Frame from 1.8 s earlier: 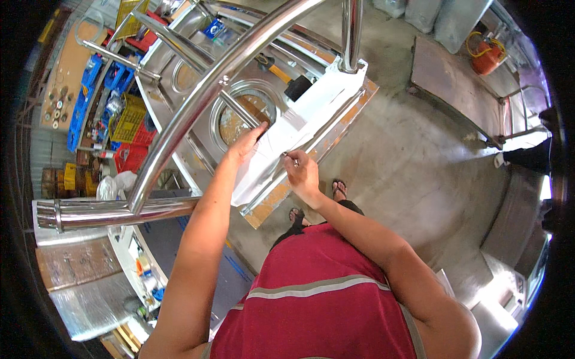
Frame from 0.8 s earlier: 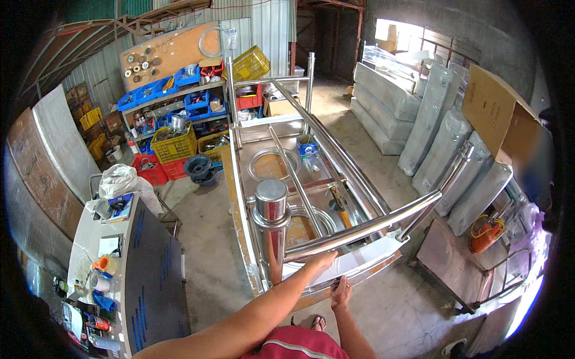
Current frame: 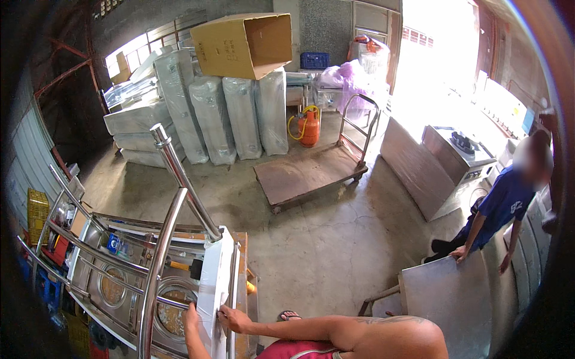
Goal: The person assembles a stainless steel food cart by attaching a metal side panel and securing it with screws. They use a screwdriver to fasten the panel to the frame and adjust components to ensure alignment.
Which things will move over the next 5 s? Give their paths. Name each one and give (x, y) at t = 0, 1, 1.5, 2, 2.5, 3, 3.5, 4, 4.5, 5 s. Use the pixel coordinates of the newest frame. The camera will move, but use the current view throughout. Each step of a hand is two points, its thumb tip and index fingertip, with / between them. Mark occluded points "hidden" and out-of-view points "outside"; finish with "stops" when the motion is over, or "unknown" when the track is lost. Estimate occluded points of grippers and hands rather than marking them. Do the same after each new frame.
small metal hand tool: (221, 314) (231, 311) (235, 304) (234, 299) (234, 307) (233, 310) (228, 312) stops
left hand: (192, 300)/(194, 306) (198, 299)/(204, 308) (206, 292)/(206, 301) (206, 285)/(207, 293) (201, 292)/(202, 300) (195, 299)/(198, 305) stops
right hand: (218, 313)/(223, 315) (226, 313)/(229, 311) (229, 303)/(231, 304) (229, 300)/(233, 301) (228, 303)/(233, 308) (234, 308)/(234, 306) (230, 312)/(228, 310) (227, 312)/(225, 313) (227, 318)/(226, 312) (225, 304)/(224, 310)

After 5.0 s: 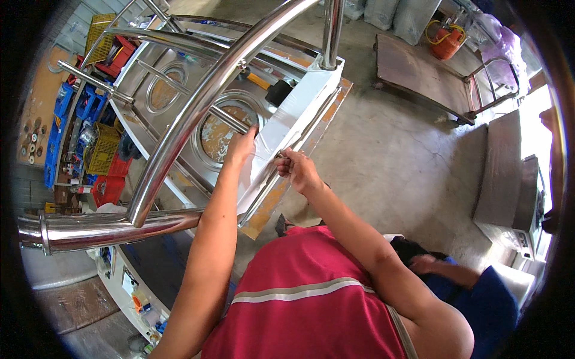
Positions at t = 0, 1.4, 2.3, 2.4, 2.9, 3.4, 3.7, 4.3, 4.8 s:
small metal hand tool: (283, 159) hidden (278, 161) (278, 162) (327, 169) (397, 227) (438, 193) hidden hidden
left hand: (256, 123)/(253, 133) (256, 123)/(255, 136) (250, 122)/(249, 131) (252, 124)/(253, 129) (251, 122)/(253, 133) (314, 177)/(310, 173) (354, 167)/(347, 166) (429, 101)/(426, 102) (447, 104)/(441, 106)
right hand: (289, 147)/(282, 153) (283, 153)/(285, 156) (276, 153)/(278, 160) (278, 154)/(281, 161) (319, 170)/(315, 180) (402, 221)/(396, 222) (438, 194)/(436, 191) (516, 132)/(516, 128) (517, 81)/(516, 80)

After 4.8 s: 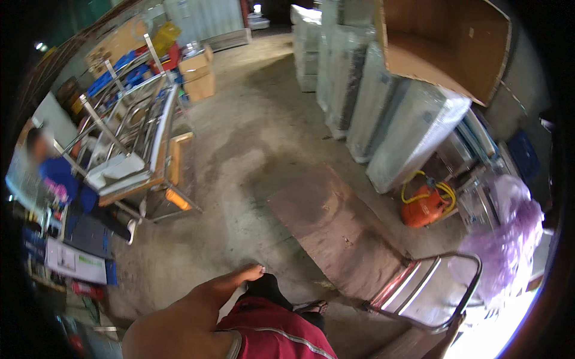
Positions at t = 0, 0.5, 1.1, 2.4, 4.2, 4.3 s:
flatbed platform trolley: (340, 235) (340, 235) (290, 195) (265, 93) (261, 40) (262, 40)
left hand: (265, 275)/(260, 272) (299, 294)/(295, 292) (319, 277)/(306, 262) (255, 75)/(247, 71) (239, 27)/(238, 29) (241, 27)/(239, 28)
right hand: (474, 299)/(475, 294) (453, 297)/(449, 296) (384, 271)/(383, 264) (284, 72)/(283, 69) (254, 24)/(254, 24) (255, 23)/(255, 23)

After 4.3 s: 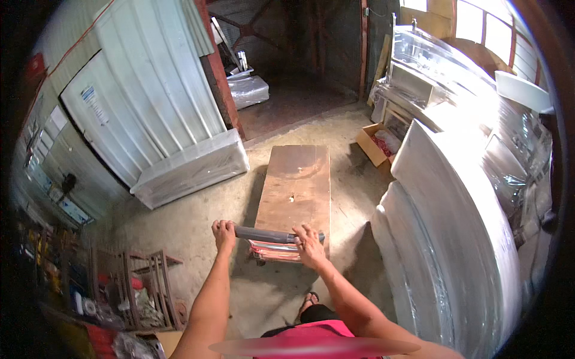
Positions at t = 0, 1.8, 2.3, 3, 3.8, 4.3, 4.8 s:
flatbed platform trolley: (293, 196) (303, 61) (307, 60) hidden hidden hidden hidden
left hand: (230, 224)/(227, 224) (308, 60)/(305, 56) (308, 53)/(306, 50) (336, 105)/(341, 111) (370, 189)/(372, 189) (391, 285)/(394, 287) (396, 334)/(398, 328)
right hand: (297, 241)/(296, 230) (348, 122)/(347, 123) (349, 94)/(348, 97) (314, 144)/(314, 143) (286, 185)/(287, 186) (297, 254)/(298, 253) outside

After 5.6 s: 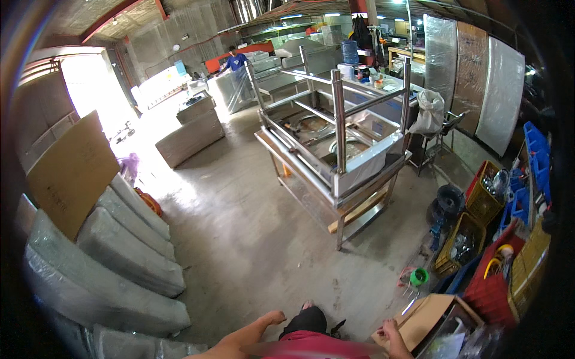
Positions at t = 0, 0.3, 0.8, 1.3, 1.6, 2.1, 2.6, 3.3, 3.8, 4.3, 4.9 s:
small blue box of screws: hidden (332, 166) (332, 166) (332, 166) (332, 166) (332, 166) (332, 166) (323, 198) (332, 133) (333, 119) (336, 113)
left hand: (288, 321)/(284, 319) (311, 282)/(302, 286) (401, 205)/(399, 209) (423, 157)/(420, 160) (431, 142)/(430, 144) (421, 123)/(419, 125) (338, 112)/(335, 117) (330, 201)/(332, 204) (343, 138)/(345, 143) (333, 126)/(333, 131) (287, 144)/(282, 148)
right hand: (383, 322)/(380, 322) (404, 276)/(401, 278) (418, 251)/(415, 253) (427, 186)/(426, 190) (427, 172)/(425, 182) (434, 163)/(432, 168) (412, 139)/(410, 143) (392, 127)/(394, 128) (366, 125)/(367, 128) (368, 121)/(369, 123) (377, 120)/(379, 122)

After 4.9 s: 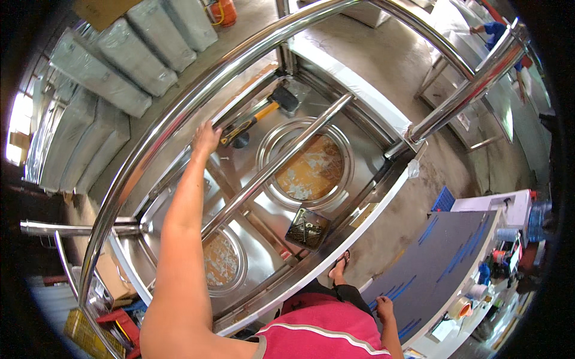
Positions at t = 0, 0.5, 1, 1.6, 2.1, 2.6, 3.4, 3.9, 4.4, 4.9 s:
long stainless steel bar with pegs: (208, 136) (206, 133) (203, 149) (335, 274) (323, 301) (322, 307) (299, 250) (295, 256) stops
left hand: (221, 129)/(212, 124) (208, 134)/(202, 126) (209, 161)/(201, 147) (337, 318)/(332, 309) (331, 329)/(323, 318) (306, 337)/(294, 328) (276, 301)/(266, 298) (271, 300)/(256, 294) (272, 299)/(263, 292) (272, 298)/(263, 293)
right hand: (377, 297)/(375, 299) (374, 306)/(372, 308) (374, 279)/(374, 279) (364, 282)/(360, 275) (356, 296)/(344, 298) (353, 298)/(351, 306) (331, 236)/(325, 247) (331, 231)/(324, 239) (336, 228)/(325, 237) (336, 229)/(324, 237)

